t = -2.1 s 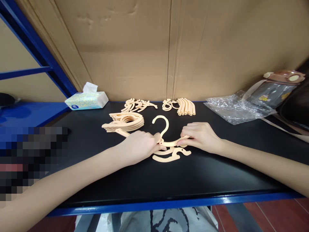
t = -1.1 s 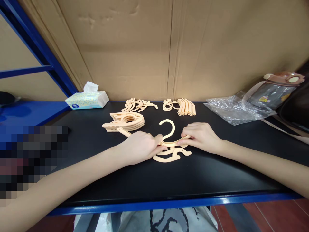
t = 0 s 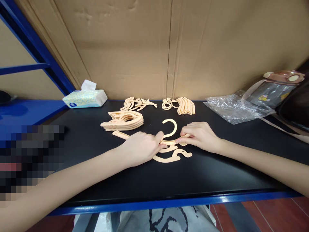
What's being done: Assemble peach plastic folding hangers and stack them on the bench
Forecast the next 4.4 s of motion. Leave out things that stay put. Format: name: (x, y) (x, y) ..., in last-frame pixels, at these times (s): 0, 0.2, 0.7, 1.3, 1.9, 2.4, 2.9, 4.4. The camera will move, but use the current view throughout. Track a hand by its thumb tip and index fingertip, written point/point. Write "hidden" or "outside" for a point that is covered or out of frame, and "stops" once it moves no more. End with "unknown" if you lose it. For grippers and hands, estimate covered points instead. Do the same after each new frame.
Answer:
peach folding hanger body with hook: (162, 140) (162, 140) (163, 140) (171, 141) (186, 129) (185, 129) stops
curved peach hanger end piece: (171, 148) (171, 148) (171, 148) (171, 148) (171, 148) (171, 148) (172, 148) (160, 146)
left hand: (163, 145)/(157, 142) (164, 145)/(158, 143) (167, 146)/(156, 145) (173, 149)/(160, 146) (163, 136)/(165, 137) (168, 146)/(172, 143) (170, 154)/(172, 153) (171, 145)/(157, 147)
right hand: (177, 141)/(186, 141) (177, 140)/(185, 141) (181, 131)/(182, 129) (178, 135)/(176, 133) (188, 121)/(184, 125) (187, 123)/(183, 129) (186, 124)/(183, 130) (180, 136)/(180, 137)

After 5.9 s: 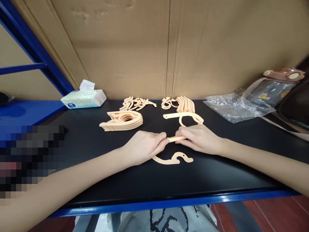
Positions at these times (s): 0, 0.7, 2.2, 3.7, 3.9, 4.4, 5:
peach folding hanger body with hook: (189, 122) (189, 124) (187, 125) (185, 130) stops
left hand: (168, 140)/(159, 147) (172, 151)/(154, 148) (168, 146)/(160, 145) (171, 147)/(158, 147) (169, 147)/(158, 148) (167, 147)/(162, 147) (168, 146)/(167, 141)
right hand: (178, 141)/(179, 140) (178, 143)/(178, 141) (177, 145)/(179, 143) (175, 146)/(173, 145) stops

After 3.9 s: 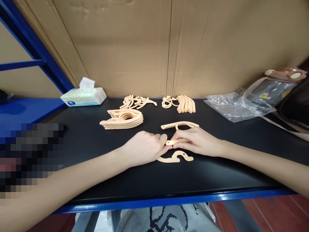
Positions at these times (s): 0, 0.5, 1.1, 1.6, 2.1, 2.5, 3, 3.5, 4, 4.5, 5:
peach folding hanger body with hook: (185, 129) (186, 128) (186, 128) (185, 128) (181, 129) (180, 131) (181, 133) (182, 124) (182, 123) (179, 121) (173, 127)
curved peach hanger end piece: hidden hidden hidden hidden hidden (158, 148) (157, 138) (169, 127) (171, 129) hidden hidden
left hand: (170, 146)/(158, 146) (167, 146)/(162, 145) (168, 145)/(167, 140) (168, 145)/(164, 143) (167, 142)/(162, 142) (169, 152)/(161, 150) (162, 157)/(164, 158) (157, 137)/(167, 140) (169, 143)/(165, 142) (165, 140)/(165, 139) (162, 131)/(160, 132)
right hand: (175, 145)/(174, 145) (175, 145)/(173, 145) (175, 144)/(174, 144) (176, 143)/(173, 143) (181, 126)/(180, 128) (179, 125)/(175, 126) (180, 124)/(174, 123) (186, 117)/(179, 113) (186, 116)/(180, 109) (184, 119)/(177, 113) (181, 126)/(174, 125)

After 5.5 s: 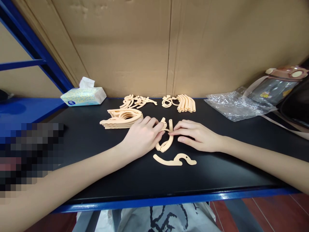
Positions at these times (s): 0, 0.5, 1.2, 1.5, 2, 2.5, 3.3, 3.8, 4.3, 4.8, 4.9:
peach folding hanger body with hook: (164, 137) (163, 133) (160, 131) (160, 129) stops
curved peach hanger end piece: (176, 160) (176, 160) (175, 147) (186, 139) (190, 133) (185, 129) stops
left hand: (163, 132)/(161, 128) (165, 134)/(161, 132) (164, 134)/(163, 128) (163, 134)/(164, 127) (159, 135)/(167, 128) (158, 137)/(160, 136) (164, 137)/(161, 135) stops
right hand: (179, 138)/(169, 136) (178, 138)/(171, 134) (182, 142)/(178, 146) (182, 129)/(180, 131) (179, 129)/(183, 129) (182, 127)/(178, 129) (186, 125)/(179, 128) (179, 129)/(176, 127) (179, 130)/(175, 126) (179, 130)/(177, 127) (179, 129)/(177, 127)

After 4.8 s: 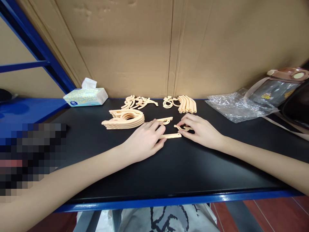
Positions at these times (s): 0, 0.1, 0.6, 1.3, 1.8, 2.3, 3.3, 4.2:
left hand: (165, 137)/(163, 135) (164, 137)/(163, 135) (164, 138)/(163, 138) (163, 135)/(163, 134) (161, 143)/(165, 140) (163, 138)/(164, 137) (167, 136)/(166, 134) (167, 134)/(164, 133)

